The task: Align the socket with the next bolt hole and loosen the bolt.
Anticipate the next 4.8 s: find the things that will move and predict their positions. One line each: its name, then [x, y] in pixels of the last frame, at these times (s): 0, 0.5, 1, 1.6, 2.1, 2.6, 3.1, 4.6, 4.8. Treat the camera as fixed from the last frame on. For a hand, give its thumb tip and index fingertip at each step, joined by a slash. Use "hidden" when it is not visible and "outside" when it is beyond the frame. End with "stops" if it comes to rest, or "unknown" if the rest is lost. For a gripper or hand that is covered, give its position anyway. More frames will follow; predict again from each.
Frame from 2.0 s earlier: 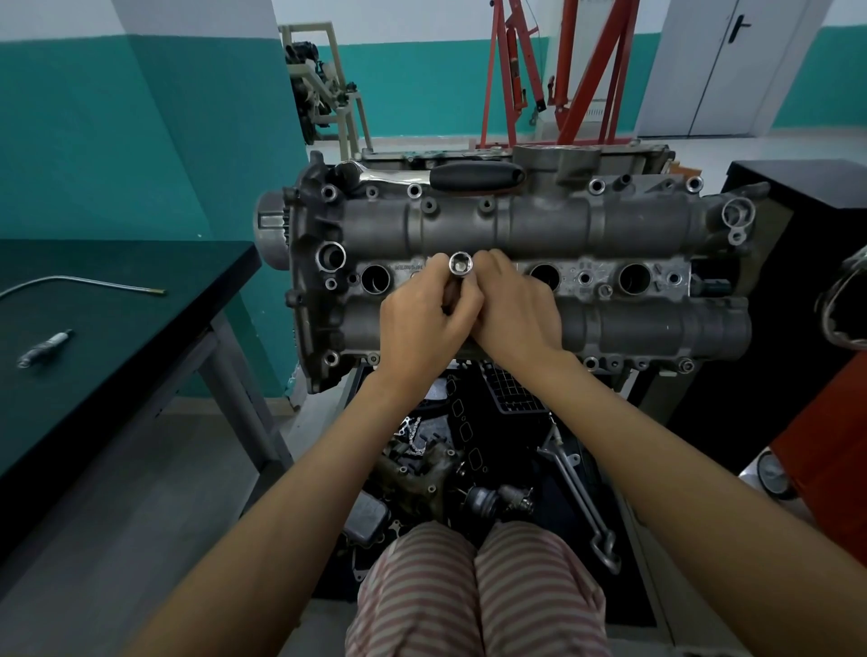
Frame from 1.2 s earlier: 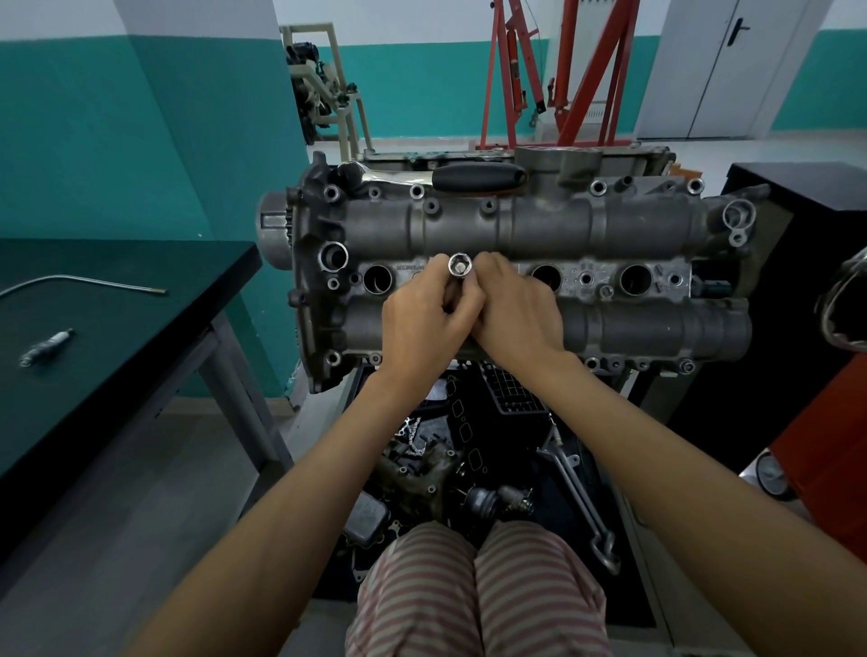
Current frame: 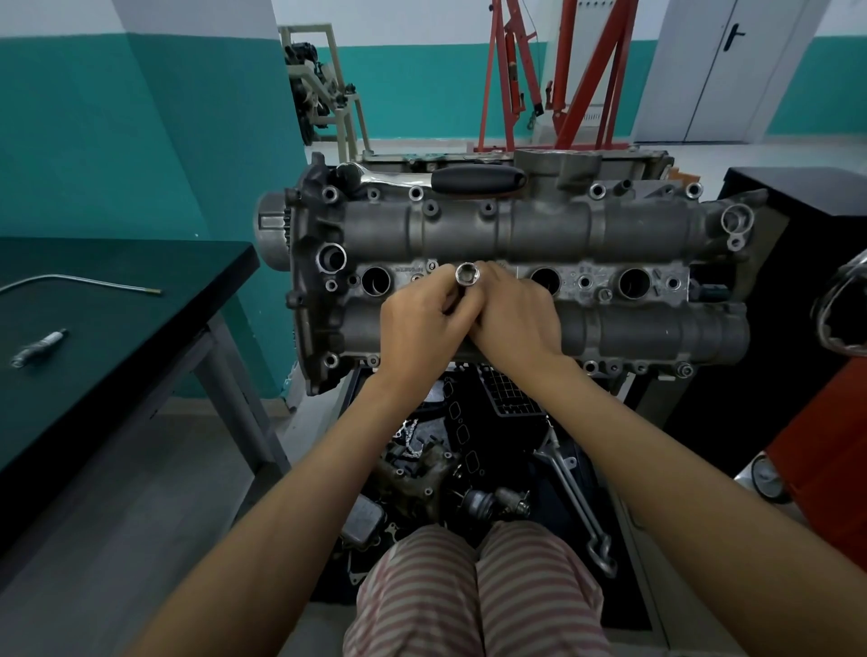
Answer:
right hand: [457, 288]/[467, 281] [455, 290]/[470, 287] [460, 285]/[477, 279] [461, 282]/[476, 278] [463, 285]/[469, 281] [460, 285]/[468, 282] [454, 290]/[472, 290] [457, 284]/[470, 301] [463, 286]/[476, 302]

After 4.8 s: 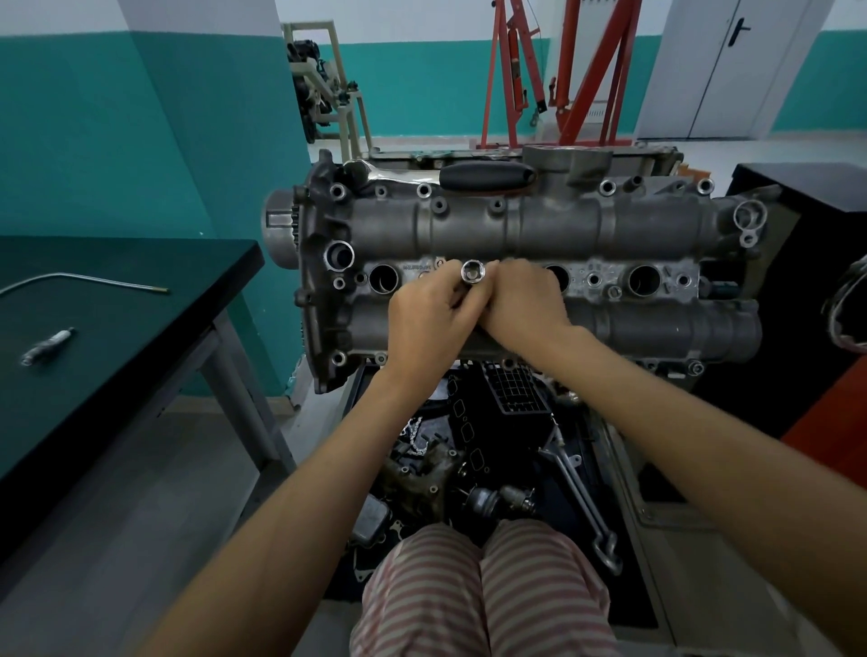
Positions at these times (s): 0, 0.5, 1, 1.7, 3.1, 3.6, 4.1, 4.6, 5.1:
right hand: [471, 284]/[484, 300] [463, 289]/[480, 287] [467, 288]/[483, 289] [465, 285]/[480, 281] [465, 284]/[480, 279] [464, 283]/[473, 282] [464, 282]/[480, 290] stops

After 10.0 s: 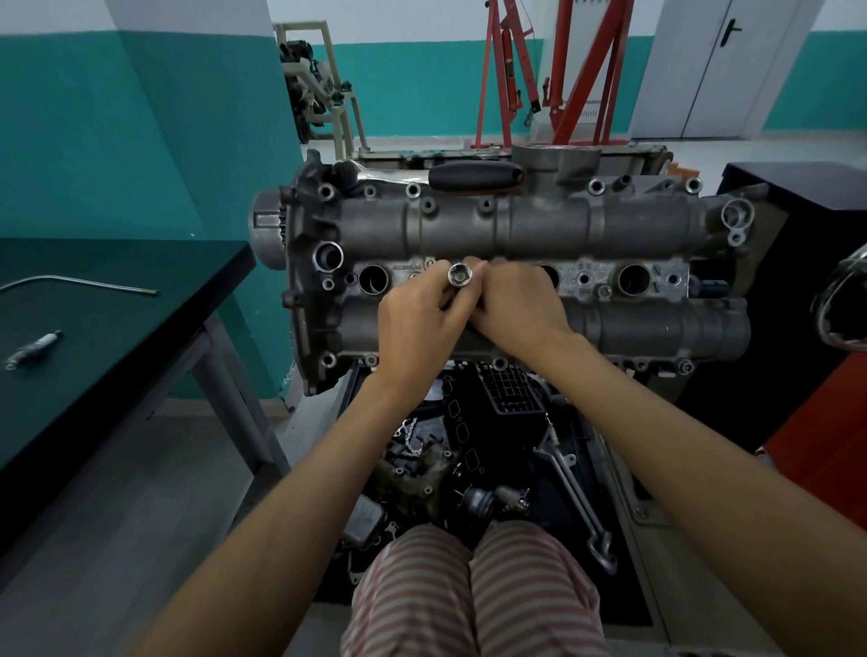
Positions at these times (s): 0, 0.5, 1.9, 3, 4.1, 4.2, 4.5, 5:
right hand: [453, 286]/[469, 282] [448, 287]/[469, 281] [451, 282]/[471, 277] [451, 282]/[470, 276] [452, 279]/[467, 273] [453, 280]/[468, 275] [463, 285]/[478, 297] [445, 286]/[466, 289]

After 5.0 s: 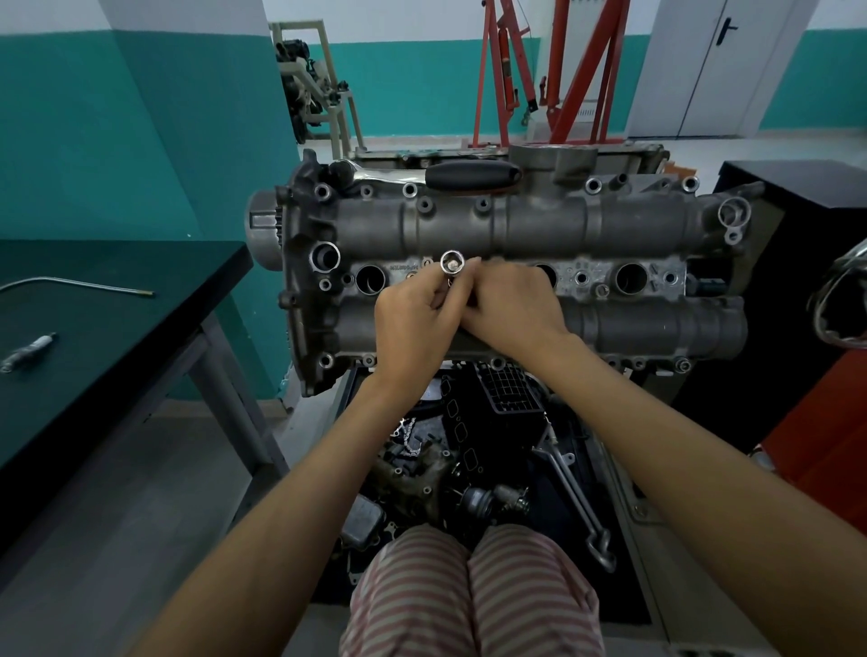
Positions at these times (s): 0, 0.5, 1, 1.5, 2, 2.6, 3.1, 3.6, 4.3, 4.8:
right hand: [442, 286]/[463, 289] [451, 279]/[466, 273] [452, 284]/[466, 285] [452, 285]/[476, 295] [447, 279]/[465, 277] [449, 279]/[464, 272] [448, 282]/[461, 279] [446, 281]/[463, 289] [447, 283]/[465, 275] [444, 279]/[458, 277]

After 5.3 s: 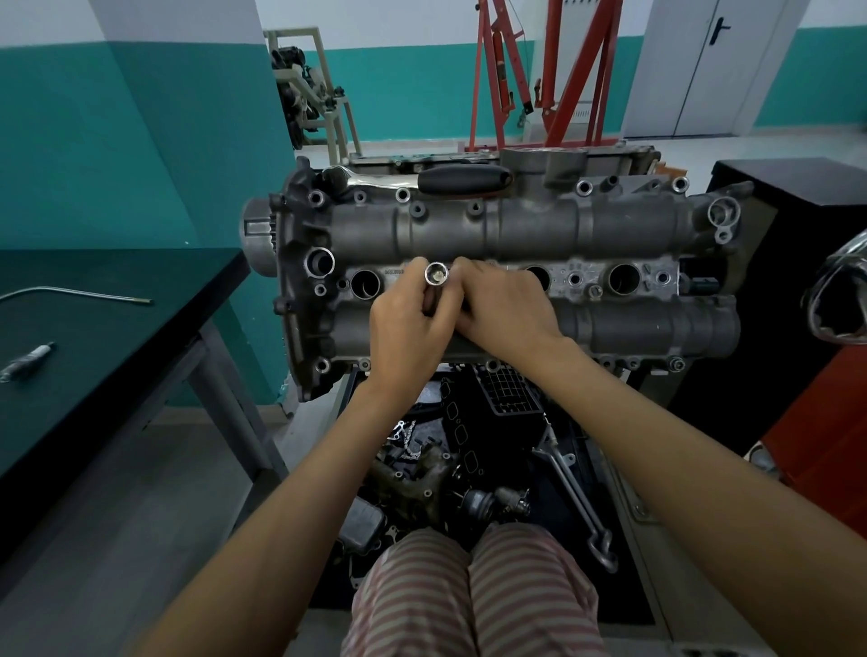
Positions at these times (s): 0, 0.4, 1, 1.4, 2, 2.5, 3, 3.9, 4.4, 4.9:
chrome socket with extension bar: [436, 274] [440, 264] [442, 270] [445, 272] [447, 275] [448, 279] [453, 281] [445, 280] [435, 273] [423, 264]
left hand: [451, 271]/[430, 303] [459, 273]/[438, 308] [455, 272]/[434, 310] [454, 274]/[435, 312] [459, 274]/[432, 306] [463, 271]/[434, 308] [462, 273]/[436, 313] [453, 278]/[431, 288] [498, 266]/[429, 256] [445, 265]/[427, 262]
right hand: [437, 290]/[455, 283] [441, 284]/[458, 277] [439, 287]/[456, 278] [441, 287]/[454, 284] [441, 287]/[456, 279] [444, 286]/[458, 286] [447, 290]/[459, 292] [459, 287]/[469, 281] [492, 278]/[492, 282] [478, 296]/[460, 309]

